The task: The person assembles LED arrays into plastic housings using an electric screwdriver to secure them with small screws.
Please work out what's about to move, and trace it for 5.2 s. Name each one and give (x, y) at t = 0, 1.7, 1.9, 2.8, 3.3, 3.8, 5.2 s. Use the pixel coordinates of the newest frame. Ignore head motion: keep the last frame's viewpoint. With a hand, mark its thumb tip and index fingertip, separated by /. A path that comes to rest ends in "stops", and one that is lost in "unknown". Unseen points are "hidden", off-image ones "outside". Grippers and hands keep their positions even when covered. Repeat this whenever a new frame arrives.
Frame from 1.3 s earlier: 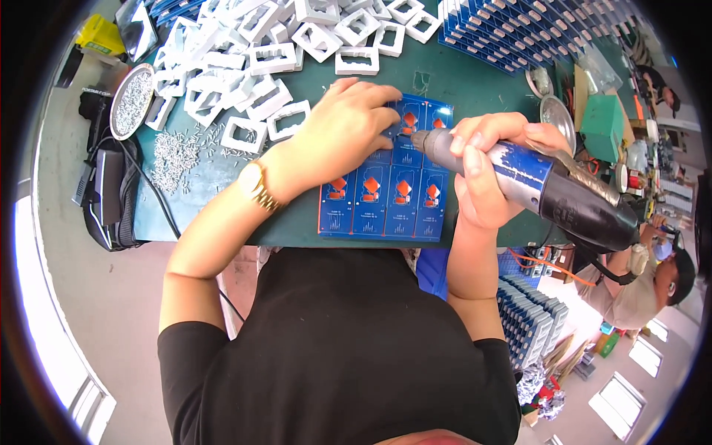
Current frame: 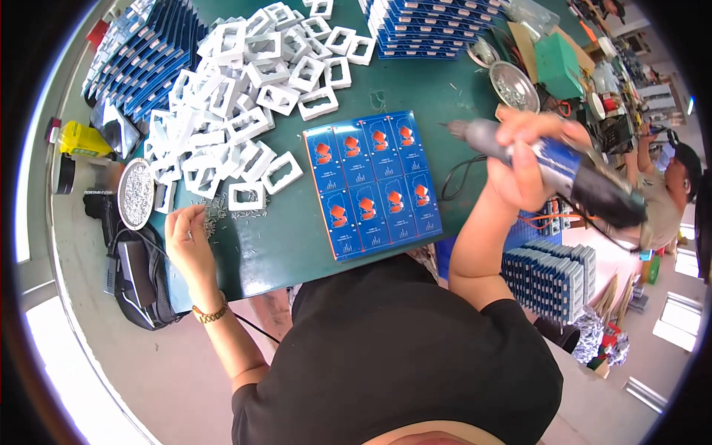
blue and black electric screwdriver: (556, 169) (540, 218) (543, 214) (532, 204) (527, 186) (502, 134) (546, 228)
left hand: (198, 217)/(198, 210) (413, 176)/(418, 169) (411, 171)/(417, 165) (414, 171)/(418, 167) (415, 174)/(420, 167) (264, 182)/(265, 169) (221, 251)/(217, 249)
right hand: (519, 151)/(570, 121) (520, 219)/(559, 183) (527, 220)/(569, 182) (504, 204)/(546, 176) (486, 180)/(536, 147) (442, 138)/(479, 98) (532, 233)/(570, 205)

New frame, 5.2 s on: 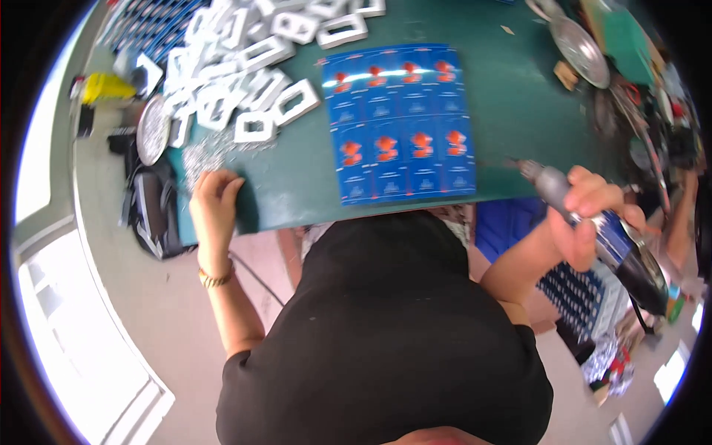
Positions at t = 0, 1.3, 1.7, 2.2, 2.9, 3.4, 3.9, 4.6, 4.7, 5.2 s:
blue and black electric screwdriver: (603, 230) (598, 218) (572, 241) (579, 237) (581, 183) (552, 120) (537, 97) (576, 180) (569, 194) (566, 185)
left hand: (236, 180)/(232, 178) (398, 125)/(410, 116) (435, 117)/(444, 110) (434, 125)/(444, 116) (440, 123)/(441, 115) (437, 128)/(444, 113) (245, 163)/(238, 148) (307, 134)/(310, 128) (350, 111)/(352, 106) (438, 118)/(435, 113)
right hand: (586, 231)/(638, 212) (579, 188)/(628, 180) (531, 215)/(605, 211) (549, 217)/(612, 209) (552, 178)/(613, 123) (493, 116)/(543, 48) (473, 96)/(527, 22) (550, 170)/(622, 125) (531, 177)/(614, 140) (531, 173)/(611, 137)

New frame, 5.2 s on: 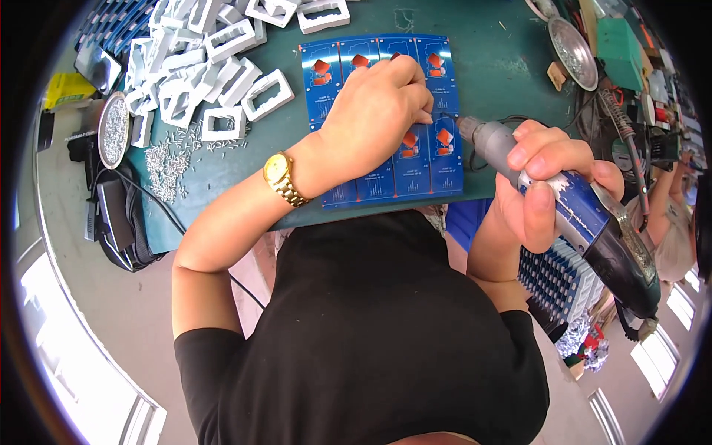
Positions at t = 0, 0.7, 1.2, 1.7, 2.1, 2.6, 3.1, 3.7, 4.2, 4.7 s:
blue and black electric screwdriver: (570, 206) (566, 205) (574, 175) (560, 113) (589, 112) (591, 166) (598, 197) (581, 199) (564, 187) (534, 129)
left hand: (423, 113)/(420, 108) (415, 117)/(415, 109) (420, 118)/(419, 109) (209, 162)/(205, 151) (212, 190)/(209, 178) (222, 178)/(215, 174) (316, 120)/(321, 110) (390, 116)/(391, 109) (385, 122)/(390, 113) (337, 124)/(341, 107)
right hand: (535, 191)/(617, 163) (544, 222)/(610, 167) (526, 144)/(610, 107) (486, 87)/(559, 38) (569, 112)/(588, 48) (571, 168)/(625, 113) (579, 186)/(639, 144) (555, 177)/(628, 153) (527, 186)/(601, 128) (425, 111)/(512, 53)

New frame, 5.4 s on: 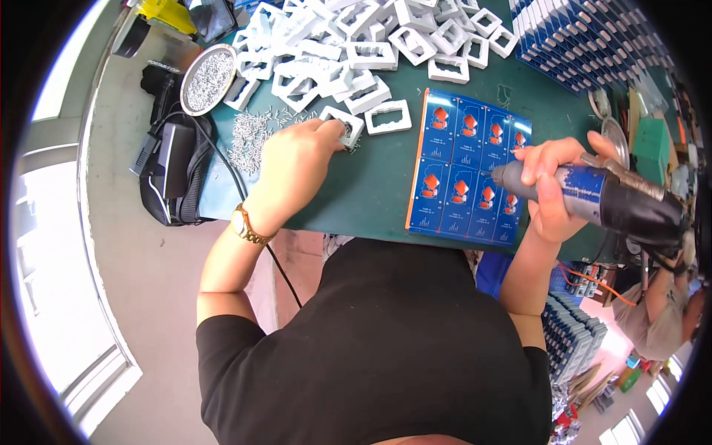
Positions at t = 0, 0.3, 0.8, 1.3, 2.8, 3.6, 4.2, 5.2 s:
blue and black electric screwdriver: (584, 191) (595, 196) (594, 207) (591, 213) (578, 244) (571, 263) (585, 277) (582, 255)
white rectangular plastic housing: (343, 126) (411, 90) (434, 80) stops
left hand: (337, 144)/(335, 133) (384, 119)/(384, 105) (347, 145)/(344, 137) (409, 135)/(416, 128) (473, 166)/(475, 160) (468, 146)/(475, 139) (466, 164)/(472, 160) (465, 173)/(468, 168)
right hand: (541, 173)/(592, 128) (563, 171)/(604, 128) (563, 187)/(609, 145) (559, 189)/(605, 161) (542, 212)/(602, 197) (533, 239)/(595, 229) (566, 262)/(617, 254) (543, 243)/(606, 226)

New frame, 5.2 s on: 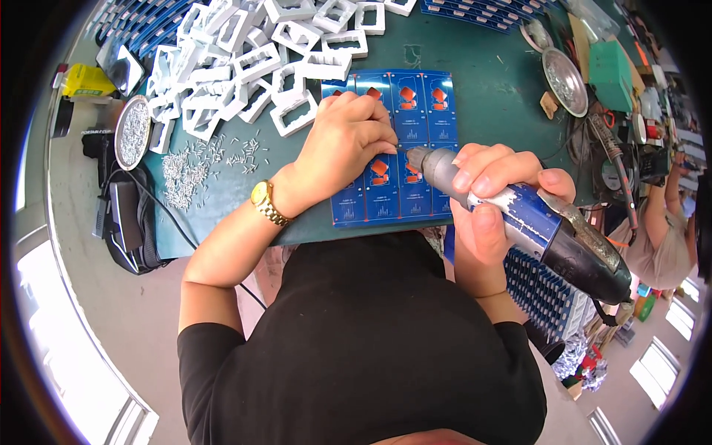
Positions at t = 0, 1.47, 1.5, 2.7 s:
blue and black electric screwdriver: (526, 218) (527, 186) (528, 189) (507, 209)
left hand: (387, 150)/(388, 145) (265, 130)/(258, 131) (268, 130)/(262, 131) (369, 146)/(363, 134)
right hand: (471, 213)/(553, 173) (482, 186)/(542, 125) (488, 191)/(551, 133) (452, 191)/(531, 152)

